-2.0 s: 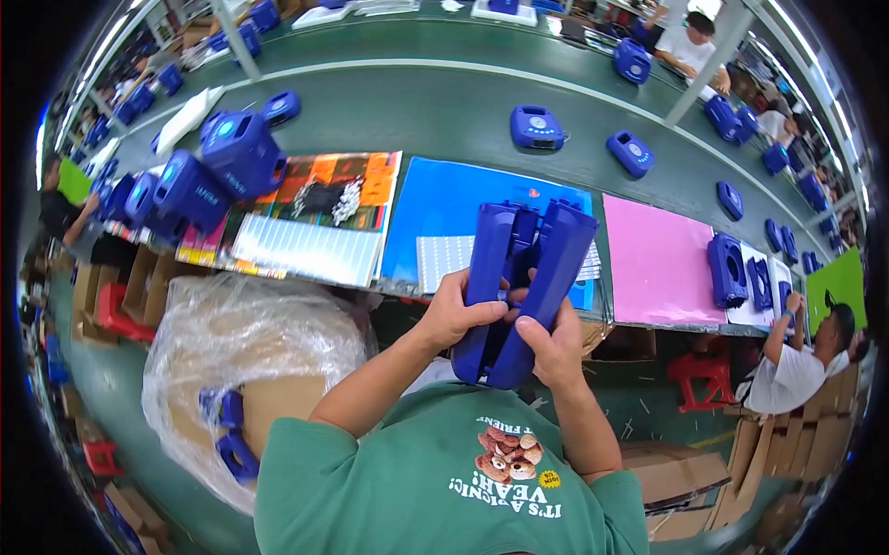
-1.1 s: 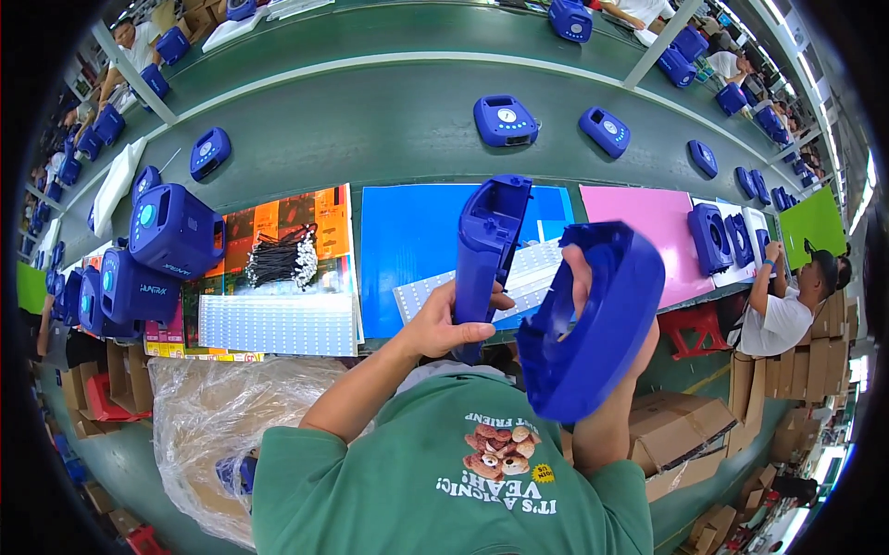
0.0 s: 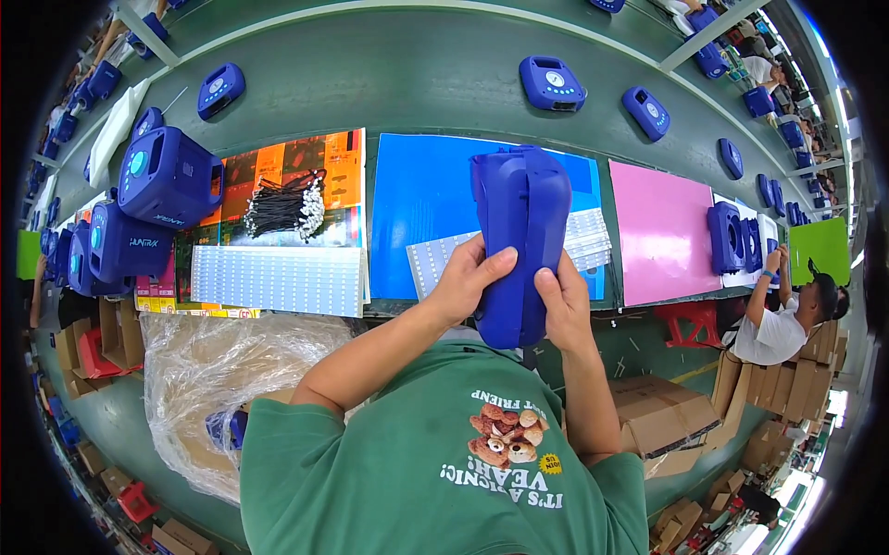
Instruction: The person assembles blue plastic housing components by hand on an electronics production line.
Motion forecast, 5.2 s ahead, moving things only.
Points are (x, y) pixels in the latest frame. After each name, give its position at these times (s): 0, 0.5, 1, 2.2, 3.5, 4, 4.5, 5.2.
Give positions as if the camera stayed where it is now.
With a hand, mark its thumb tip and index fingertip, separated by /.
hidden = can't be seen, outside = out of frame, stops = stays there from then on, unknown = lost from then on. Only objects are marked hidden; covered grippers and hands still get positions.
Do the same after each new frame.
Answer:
blue plastic housing half shell: (500, 243) (511, 254) (513, 253) (507, 250) (503, 251) (491, 263) (495, 266) (491, 270)
blue plastic housing half shell: (543, 243) (560, 250) (561, 248) (562, 253) (550, 255) (536, 261) (535, 264) (532, 269)
left hand: (512, 247)/(522, 236) (516, 290)/(532, 257) (529, 306)/(539, 268) (522, 295)/(533, 248) (471, 281)/(484, 259) (520, 281)/(527, 261) (508, 328)/(523, 262) (506, 329)/(519, 279)
right hand: (541, 267)/(537, 233) (572, 256)/(554, 229) (561, 282)/(545, 253) (541, 304)/(538, 264) (511, 295)/(506, 251) (529, 256)/(514, 256) (495, 265)/(559, 183) (523, 244)/(547, 191)

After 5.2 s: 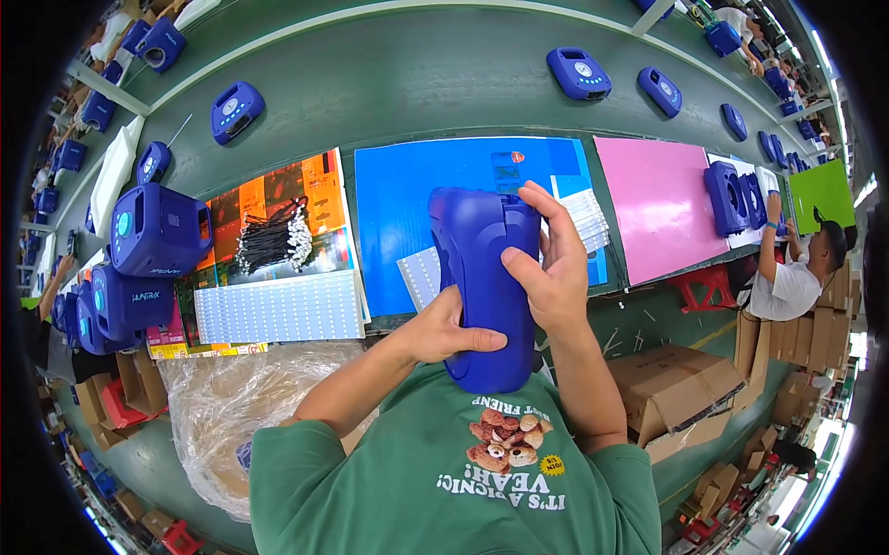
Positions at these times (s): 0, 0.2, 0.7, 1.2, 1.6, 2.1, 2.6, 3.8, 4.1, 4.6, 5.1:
blue plastic housing half shell: (481, 284) (478, 292) (468, 295) (465, 301) (464, 302) (465, 299) (463, 302) (465, 302) (470, 301) (474, 297) (476, 294)
blue plastic housing half shell: (524, 277) (522, 285) (515, 294) (514, 296) (517, 295) (519, 293) (518, 299) (518, 298) (523, 298) (525, 296) (525, 289)
left hand: (503, 343)/(513, 287) (500, 353)/(511, 296) (495, 356)/(509, 304) (494, 357)/(509, 310) (493, 364)/(514, 315) (493, 367)/(514, 315) (491, 368)/(512, 314) (499, 369)/(511, 313) (499, 366)/(512, 321) (499, 363)/(516, 316) (506, 357)/(520, 315)
right hand: (510, 253)/(529, 192) (512, 263)/(523, 202) (506, 266)/(507, 216) (513, 269)/(512, 216) (514, 259)/(521, 216) (517, 256)/(520, 211) (514, 264)/(521, 210) (514, 263)/(521, 213) (509, 258)/(528, 211) (514, 260)/(530, 208) (522, 254)/(531, 203)

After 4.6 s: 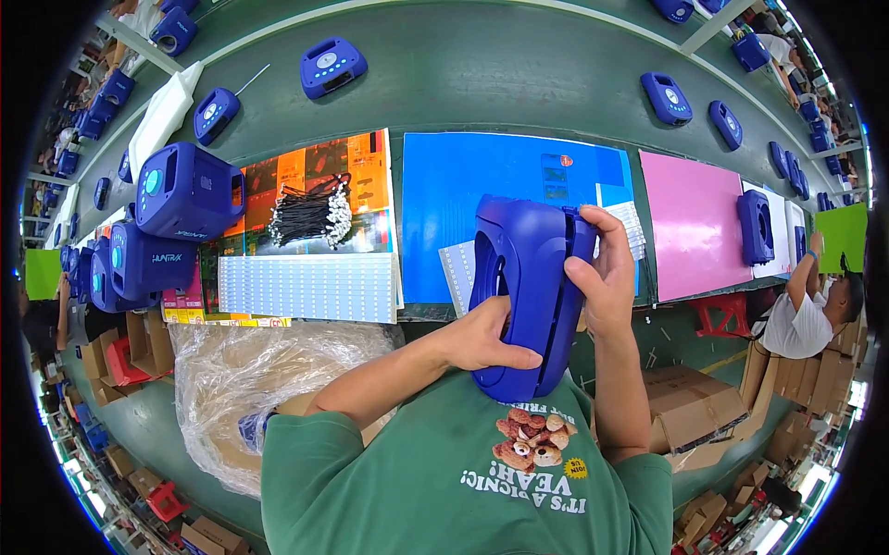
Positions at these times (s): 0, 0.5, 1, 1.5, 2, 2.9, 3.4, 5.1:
blue plastic housing half shell: (522, 294) (523, 291) (523, 290) (515, 291) (518, 286) (531, 275) (532, 265) (505, 242)
blue plastic housing half shell: (572, 298) (572, 291) (572, 290) (564, 293) (563, 284) (573, 269) (534, 254) (505, 249)
left hand: (540, 362)/(558, 317) (546, 358)/(562, 317) (548, 360)/(564, 319) (536, 356)/(552, 311) (556, 342)/(562, 299) (525, 335)/(551, 286) (485, 265)/(486, 218) (473, 247)/(454, 214)
right hand: (567, 262)/(587, 211) (574, 257)/(586, 207) (574, 251)/(589, 206) (561, 251)/(575, 205) (567, 239)/(584, 200) (616, 174)/(609, 160) (576, 270)/(594, 223) (546, 285)/(606, 235)

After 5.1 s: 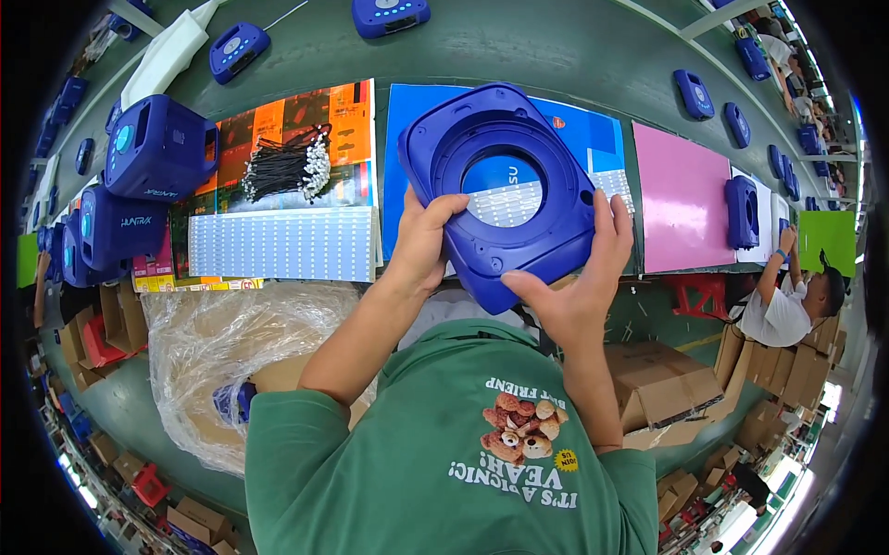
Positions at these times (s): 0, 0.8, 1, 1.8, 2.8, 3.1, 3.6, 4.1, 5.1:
blue plastic housing half shell: (500, 194) (498, 196) (492, 180) (420, 196) (482, 210) (427, 247) (457, 232) (450, 231) (509, 226)
blue plastic housing half shell: (500, 201) (498, 203) (523, 186) (413, 197) (445, 240) (473, 254) (457, 255) (451, 251) (570, 232)
left hand: (465, 198)/(443, 165) (448, 196)/(449, 184) (464, 200)/(463, 175) (486, 148)/(508, 140) (502, 155)/(522, 139) (516, 181)/(531, 160) (536, 192)/(537, 165) (514, 191)/(509, 161) (505, 205)/(489, 176)
right hand: (545, 241)/(608, 193) (614, 209)/(582, 199) (593, 245)/(578, 191) (504, 303)/(556, 192) (450, 377)/(496, 189) (481, 300)/(530, 113) (535, 234)/(529, 187) (534, 229)/(539, 178) (551, 240)/(578, 180)

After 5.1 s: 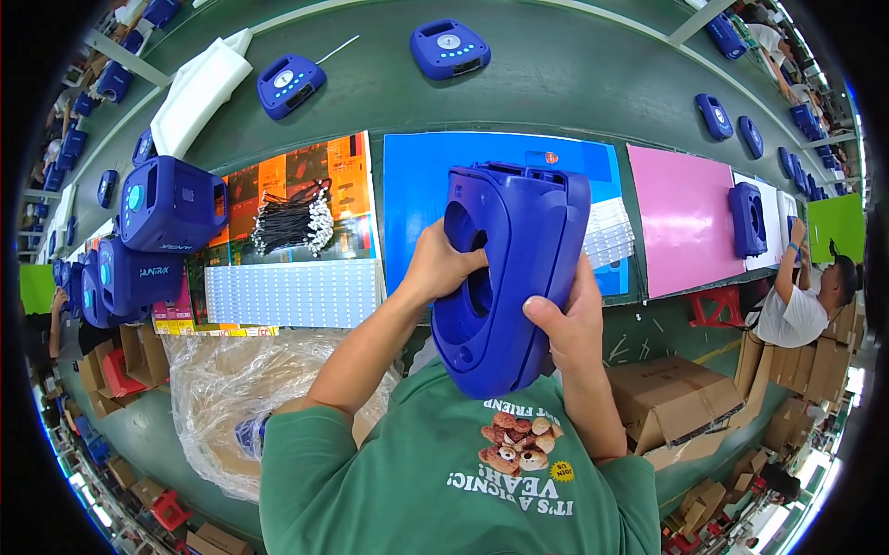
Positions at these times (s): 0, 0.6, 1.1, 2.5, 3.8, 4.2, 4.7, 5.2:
blue plastic housing half shell: (496, 277) (561, 307) (649, 309) (676, 267) hidden hidden hidden hidden
blue plastic housing half shell: (556, 277) (616, 313) (690, 306) (703, 264) hidden hidden hidden hidden
left hand: (495, 253)/(479, 225) (543, 286)/(534, 250) (581, 280)/(565, 252) (591, 193)/(581, 203) (455, 432)/(452, 434) (376, 462)/(374, 463) (314, 463)/(308, 467) (313, 465)/(315, 466)
right hand: (526, 299)/(557, 228) (651, 219)/(646, 197) (662, 274)/(671, 217) (687, 250)/(661, 235) (586, 190)/(577, 181) (466, 310)/(465, 299) (283, 396)/(285, 386) (263, 419)/(266, 411)

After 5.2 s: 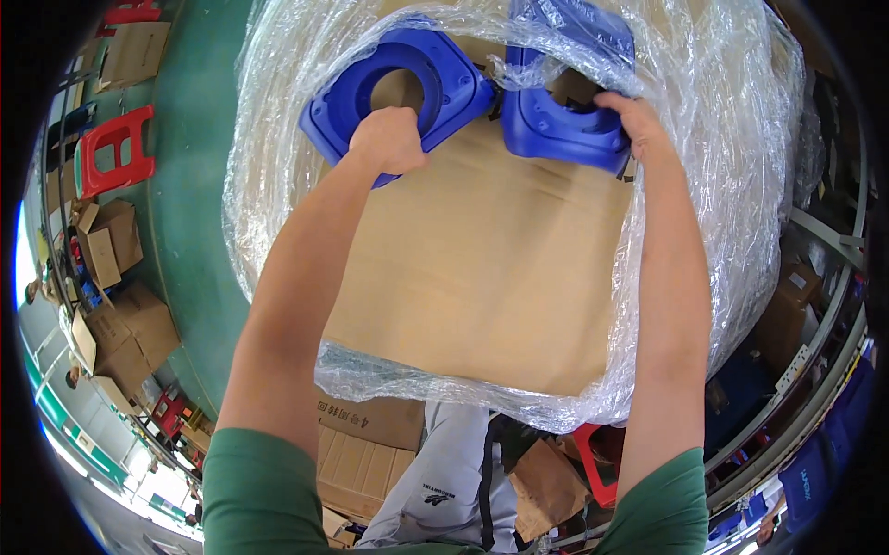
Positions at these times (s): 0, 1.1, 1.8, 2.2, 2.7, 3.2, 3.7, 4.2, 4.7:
pair of blue housing shells: (396, 97) outside outside (652, 550) outside stops
pair of blue housing shells: (567, 90) outside outside outside outside outside outside outside outside
left hand: (412, 152)/(401, 140) outside outside/(654, 554) (646, 538)/(649, 534) outside outside outside outside outside
right hand: (592, 98)/(592, 102) outside/(545, 550) outside outside outside outside outside outside outside

